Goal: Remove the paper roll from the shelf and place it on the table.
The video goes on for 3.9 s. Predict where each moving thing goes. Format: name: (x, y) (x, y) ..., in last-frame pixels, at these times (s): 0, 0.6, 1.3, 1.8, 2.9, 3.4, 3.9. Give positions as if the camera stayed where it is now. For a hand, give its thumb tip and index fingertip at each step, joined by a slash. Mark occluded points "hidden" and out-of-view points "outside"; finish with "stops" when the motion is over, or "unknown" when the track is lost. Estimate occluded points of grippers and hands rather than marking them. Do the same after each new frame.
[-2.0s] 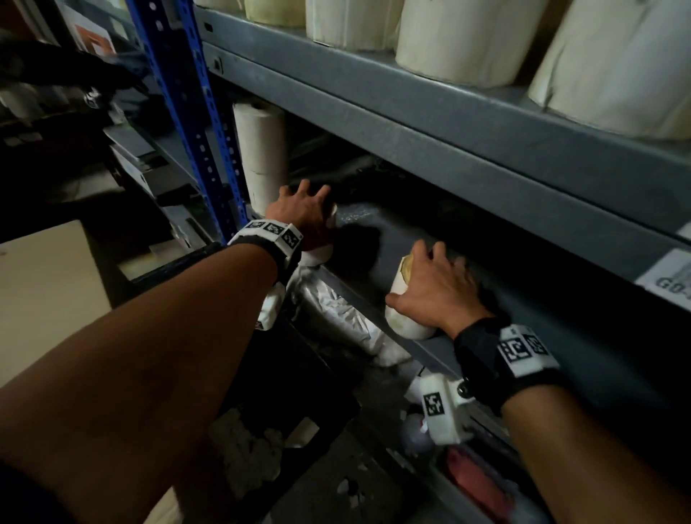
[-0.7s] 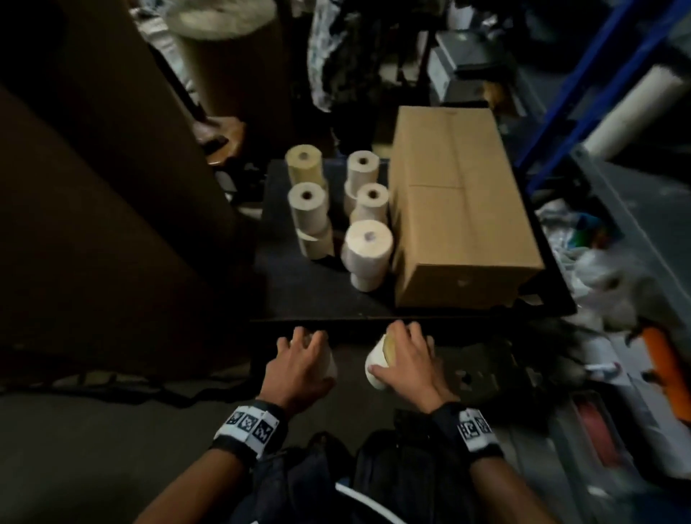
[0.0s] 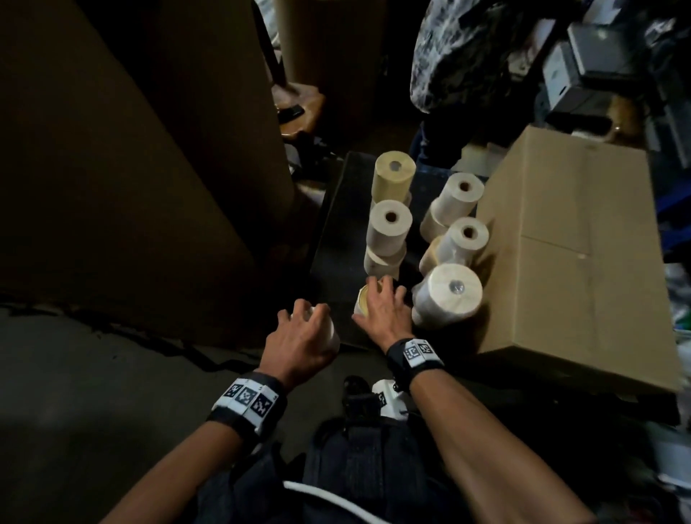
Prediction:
white paper roll: (328, 334) (366, 279) (379, 287) (379, 287) hidden hidden hidden
left hand: (337, 350)/(325, 315) (377, 298)/(365, 253) (376, 341)/(370, 307) (403, 455)/(401, 424) outside outside outside
right hand: (354, 318)/(372, 284) (429, 281)/(434, 266) (437, 360)/(436, 342) (484, 506)/(489, 488) outside outside outside

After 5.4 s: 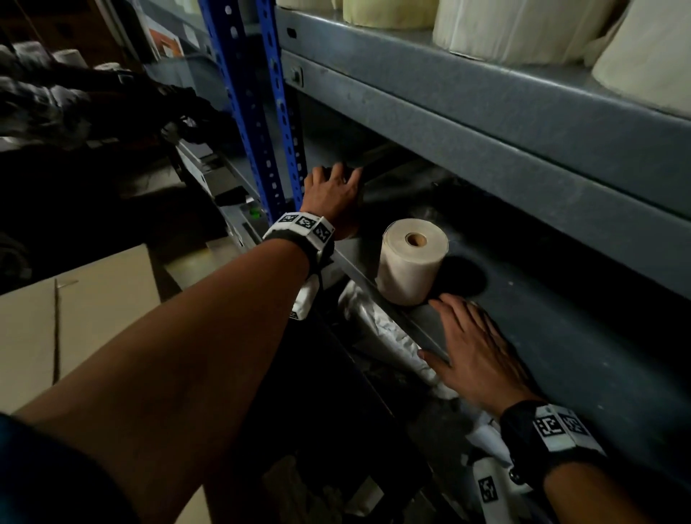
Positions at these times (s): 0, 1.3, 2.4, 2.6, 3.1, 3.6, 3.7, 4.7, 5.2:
white paper roll: (410, 260) (406, 256) (465, 481) outside outside hidden hidden outside hidden
white paper roll: (345, 214) (359, 244) (405, 518) outside outside outside outside outside outside
left hand: (359, 213)/(355, 168) (376, 246)/(375, 201) outside/(418, 506) outside unknown
right hand: (420, 349)/(435, 300) (385, 284)/(419, 222) outside/(478, 434) outside unknown

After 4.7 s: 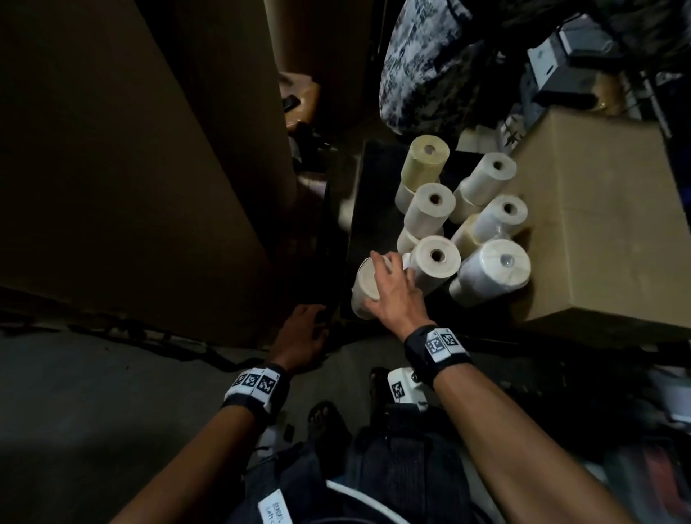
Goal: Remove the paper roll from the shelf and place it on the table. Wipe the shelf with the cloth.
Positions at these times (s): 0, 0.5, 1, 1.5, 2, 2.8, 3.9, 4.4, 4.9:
white paper roll: (371, 281) (378, 281) (387, 285) (387, 285) hidden hidden hidden hidden hidden
red cloth: (663, 475) (663, 475) (663, 475) (663, 475) (663, 475) (663, 475) (667, 515) (634, 514) (644, 517)
left hand: (326, 333)/(323, 309) (336, 339)/(333, 312) (379, 423)/(380, 399) (521, 499)/(520, 474) (634, 520)/(634, 502) (595, 496)/(594, 484) (667, 511)/(678, 484) (641, 498)/(621, 486) (656, 495)/(646, 495)
right hand: (366, 304)/(375, 257) (371, 304)/(389, 260) (450, 469)/(461, 454) outside outside outside outside outside/(656, 517) outside/(677, 521)

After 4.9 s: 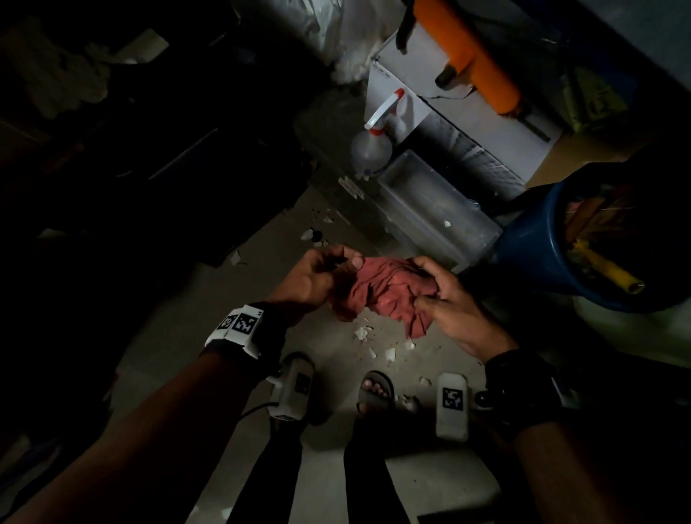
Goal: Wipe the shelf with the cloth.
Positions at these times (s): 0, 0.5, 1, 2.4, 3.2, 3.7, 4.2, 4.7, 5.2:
red cloth: (387, 290) (380, 292) (426, 280) (388, 257) (280, 333) (274, 327) (289, 307) (308, 304) (369, 284)
clear spray bottle: (373, 145) (373, 145) (373, 145) (300, 265) (233, 400) (228, 399) (228, 392) (229, 366) (287, 265)
left hand: (361, 261)/(361, 267) (376, 268)/(375, 263) (348, 260)/(351, 255) (312, 264)/(314, 243) (233, 396)/(230, 393) (222, 393)/(225, 398) (225, 384)/(232, 384) (231, 353)/(239, 346) (293, 249)/(295, 241)
right hand: (414, 306)/(396, 270) (379, 287)/(386, 282) (440, 275)/(427, 252) (402, 266)/(375, 219) (285, 340)/(257, 305) (280, 334)/(248, 300) (295, 306)/(267, 278) (319, 304)/(287, 276) (374, 292)/(352, 257)

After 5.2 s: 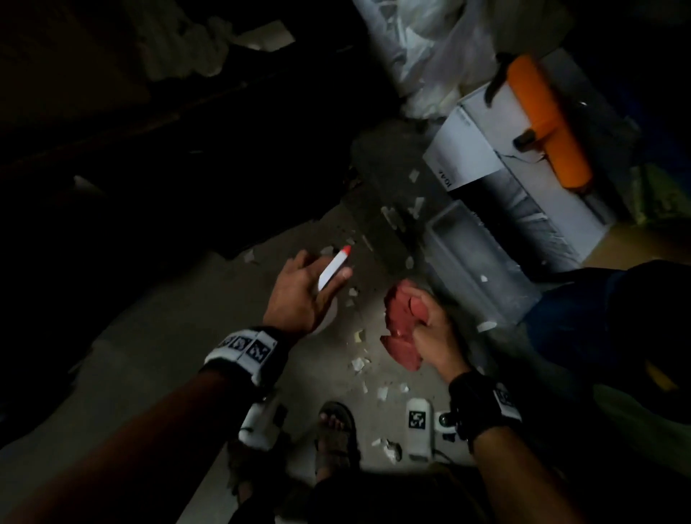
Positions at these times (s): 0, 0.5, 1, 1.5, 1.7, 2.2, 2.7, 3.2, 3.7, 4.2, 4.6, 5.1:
red cloth: (403, 323) (429, 336) (434, 327) (467, 409) outside hidden hidden outside outside outside outside outside
clear spray bottle: (328, 284) (440, 173) (435, 185) stops
left hand: (345, 271)/(344, 263) (465, 165)/(460, 142) (420, 228)/(413, 217) (461, 435)/(479, 345) outside unknown
right hand: (408, 333)/(395, 292) (424, 346)/(428, 306) (426, 331)/(429, 303) (458, 437)/(506, 298) outside unknown

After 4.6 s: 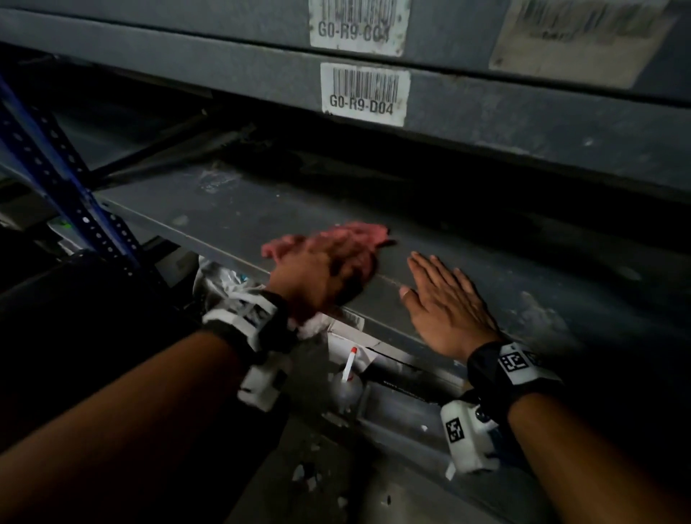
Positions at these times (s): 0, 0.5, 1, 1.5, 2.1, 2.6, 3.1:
red cloth: (333, 251) (333, 274) (330, 239) (324, 238) (229, 212) (261, 224) (354, 270)
left hand: (360, 265)/(367, 238) (351, 267)/(350, 240) (347, 231)/(337, 197) (353, 249)/(358, 215) (260, 227)/(251, 204) (283, 228)/(276, 209) (391, 294)/(402, 242)

